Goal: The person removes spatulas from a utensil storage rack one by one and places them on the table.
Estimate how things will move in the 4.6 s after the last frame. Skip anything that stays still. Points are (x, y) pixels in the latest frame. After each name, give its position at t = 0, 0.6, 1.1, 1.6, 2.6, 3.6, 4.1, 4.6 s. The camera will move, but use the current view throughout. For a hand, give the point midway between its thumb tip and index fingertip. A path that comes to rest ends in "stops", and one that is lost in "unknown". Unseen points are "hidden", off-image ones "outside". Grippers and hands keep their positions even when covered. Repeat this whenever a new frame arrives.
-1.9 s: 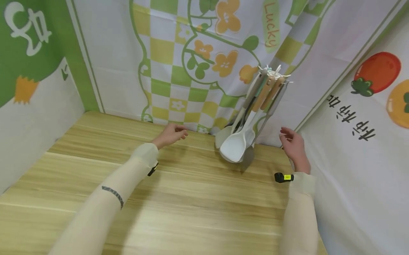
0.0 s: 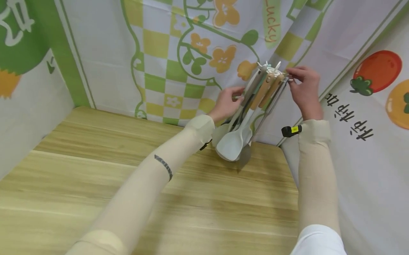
beige spatula with grey handle: (236, 115) (239, 111) (239, 110) (236, 112) (227, 101) (205, 101) (195, 111) (193, 121)
left hand: (238, 93) (241, 92) (245, 89) (245, 89) (233, 78) (212, 78) (204, 84) (201, 89)

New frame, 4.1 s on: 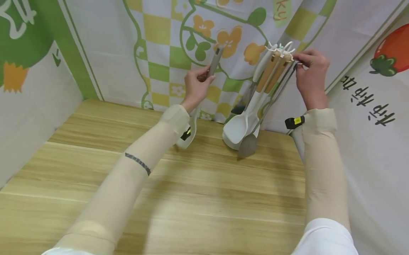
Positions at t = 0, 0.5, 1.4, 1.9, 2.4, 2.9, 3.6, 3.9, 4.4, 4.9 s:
beige spatula with grey handle: (200, 101) (198, 111) (200, 127) (202, 137) (201, 145) (201, 152) (200, 157) stops
left hand: (208, 72) (205, 77) (206, 93) (206, 104) (206, 112) (205, 118) (204, 125) (204, 129) (200, 135) (202, 135)

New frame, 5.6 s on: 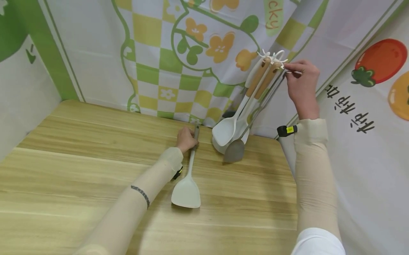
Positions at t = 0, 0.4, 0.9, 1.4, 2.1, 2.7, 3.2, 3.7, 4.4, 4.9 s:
left hand: (192, 139) (192, 139) (193, 137) (192, 137) (189, 130) (200, 108) (207, 100) (211, 97) (213, 95) (217, 95)

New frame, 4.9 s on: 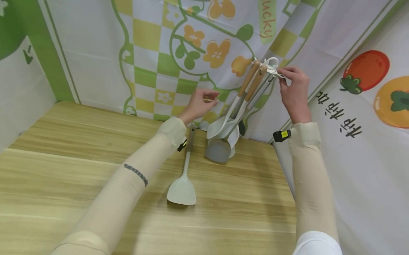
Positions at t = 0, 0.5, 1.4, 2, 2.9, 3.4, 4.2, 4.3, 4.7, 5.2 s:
white spatula with wooden handle: (233, 106) (233, 106) (235, 105) (234, 107) (230, 104) (224, 102) (204, 104) (202, 105) (196, 107) (187, 113)
left hand: (214, 98) (221, 97) (233, 87) (239, 85) (236, 82) (231, 79) (214, 77) (212, 76) (204, 75) (195, 77)

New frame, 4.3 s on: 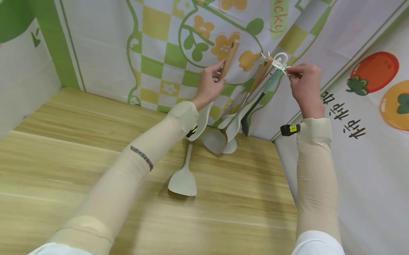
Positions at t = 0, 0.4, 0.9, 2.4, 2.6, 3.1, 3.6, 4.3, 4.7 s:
white spatula with wooden handle: (212, 96) (206, 98) (198, 102) (174, 126) (171, 131) (168, 137) (166, 142) (163, 146) (162, 147)
left hand: (219, 70) (212, 69) (203, 70) (181, 95) (179, 101) (175, 108) (172, 113) (169, 118) (169, 120)

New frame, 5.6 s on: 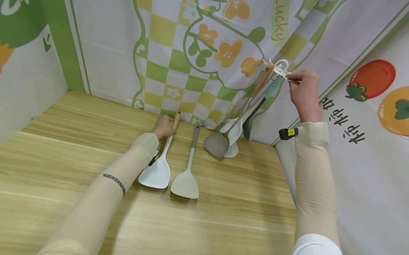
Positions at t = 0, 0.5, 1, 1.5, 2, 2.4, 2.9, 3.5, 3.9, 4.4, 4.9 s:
left hand: (170, 127) (170, 129) (168, 134) (168, 135) (169, 136) (168, 131) (168, 121) (165, 119) (165, 118) (179, 113) (197, 105)

